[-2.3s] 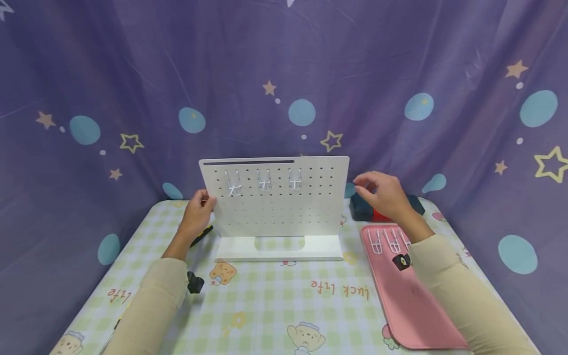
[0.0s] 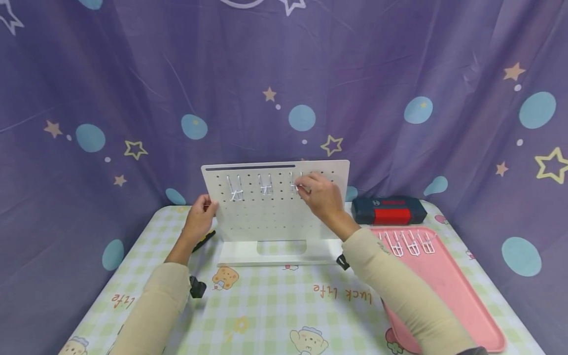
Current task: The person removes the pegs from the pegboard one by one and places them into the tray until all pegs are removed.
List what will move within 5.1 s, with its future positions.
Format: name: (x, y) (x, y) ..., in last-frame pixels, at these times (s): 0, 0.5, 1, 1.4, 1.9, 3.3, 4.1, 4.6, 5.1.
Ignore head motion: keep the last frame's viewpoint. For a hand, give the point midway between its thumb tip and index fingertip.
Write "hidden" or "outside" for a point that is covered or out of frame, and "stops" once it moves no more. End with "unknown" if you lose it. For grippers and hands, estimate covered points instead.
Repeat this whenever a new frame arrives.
white wire peg hook: (295, 184) (303, 191) (327, 198) (345, 213) (369, 241) (386, 273) stops
right hand: (290, 185) (297, 193) (322, 200) (341, 214) (364, 242) (381, 274) (373, 235) (345, 215) (318, 199)

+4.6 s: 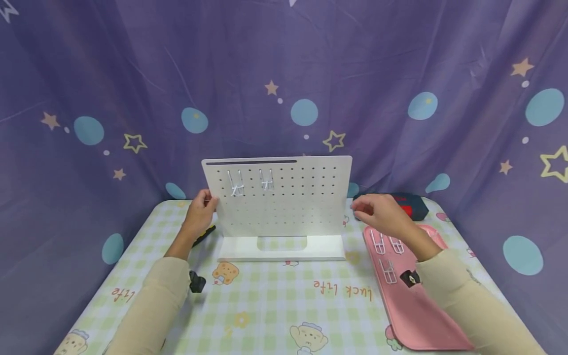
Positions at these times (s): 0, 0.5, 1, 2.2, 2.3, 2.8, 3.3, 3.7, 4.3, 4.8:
white wire peg hook: (266, 181) (266, 181) (266, 181) (266, 182) (266, 182) (264, 181) (265, 180) (266, 182) (295, 192) (338, 200)
right hand: (346, 212) (320, 195) (297, 182) (260, 183) (260, 183) (260, 182) (260, 182) (262, 184) (287, 194) (332, 202)

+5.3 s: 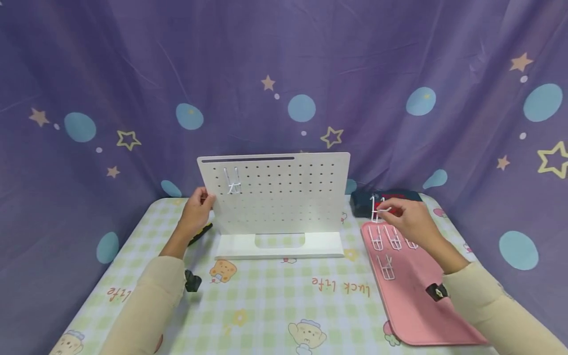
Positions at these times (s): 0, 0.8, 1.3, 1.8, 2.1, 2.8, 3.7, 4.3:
white wire peg hook: (377, 209) (403, 240) (405, 258) (405, 267) stops
right hand: (372, 214) (399, 242) (398, 258) (397, 266) (401, 264) (388, 220) (306, 191) (252, 192)

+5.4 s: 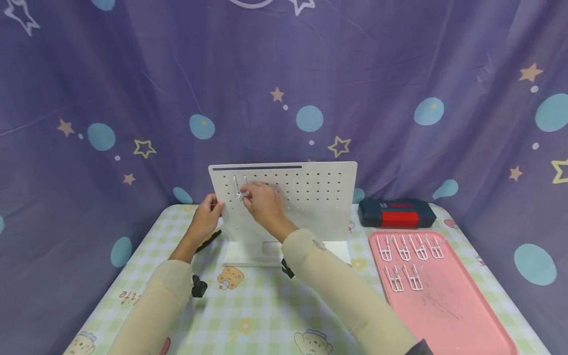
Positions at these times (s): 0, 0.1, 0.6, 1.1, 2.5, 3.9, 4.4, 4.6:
white wire peg hook: (240, 190) (240, 190) (240, 190) (240, 189) (262, 191) (388, 216) (425, 235) (432, 248)
right hand: (235, 195) (235, 194) (233, 194) (233, 193) (258, 196) (381, 218) (418, 236) (426, 250)

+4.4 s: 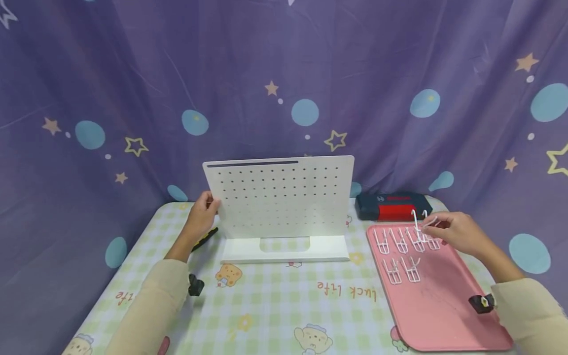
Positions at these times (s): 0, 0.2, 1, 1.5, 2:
white wire peg hook: (422, 228) (429, 241) (430, 267) stops
right hand: (415, 230) (423, 243) (423, 267) (423, 270) (431, 264)

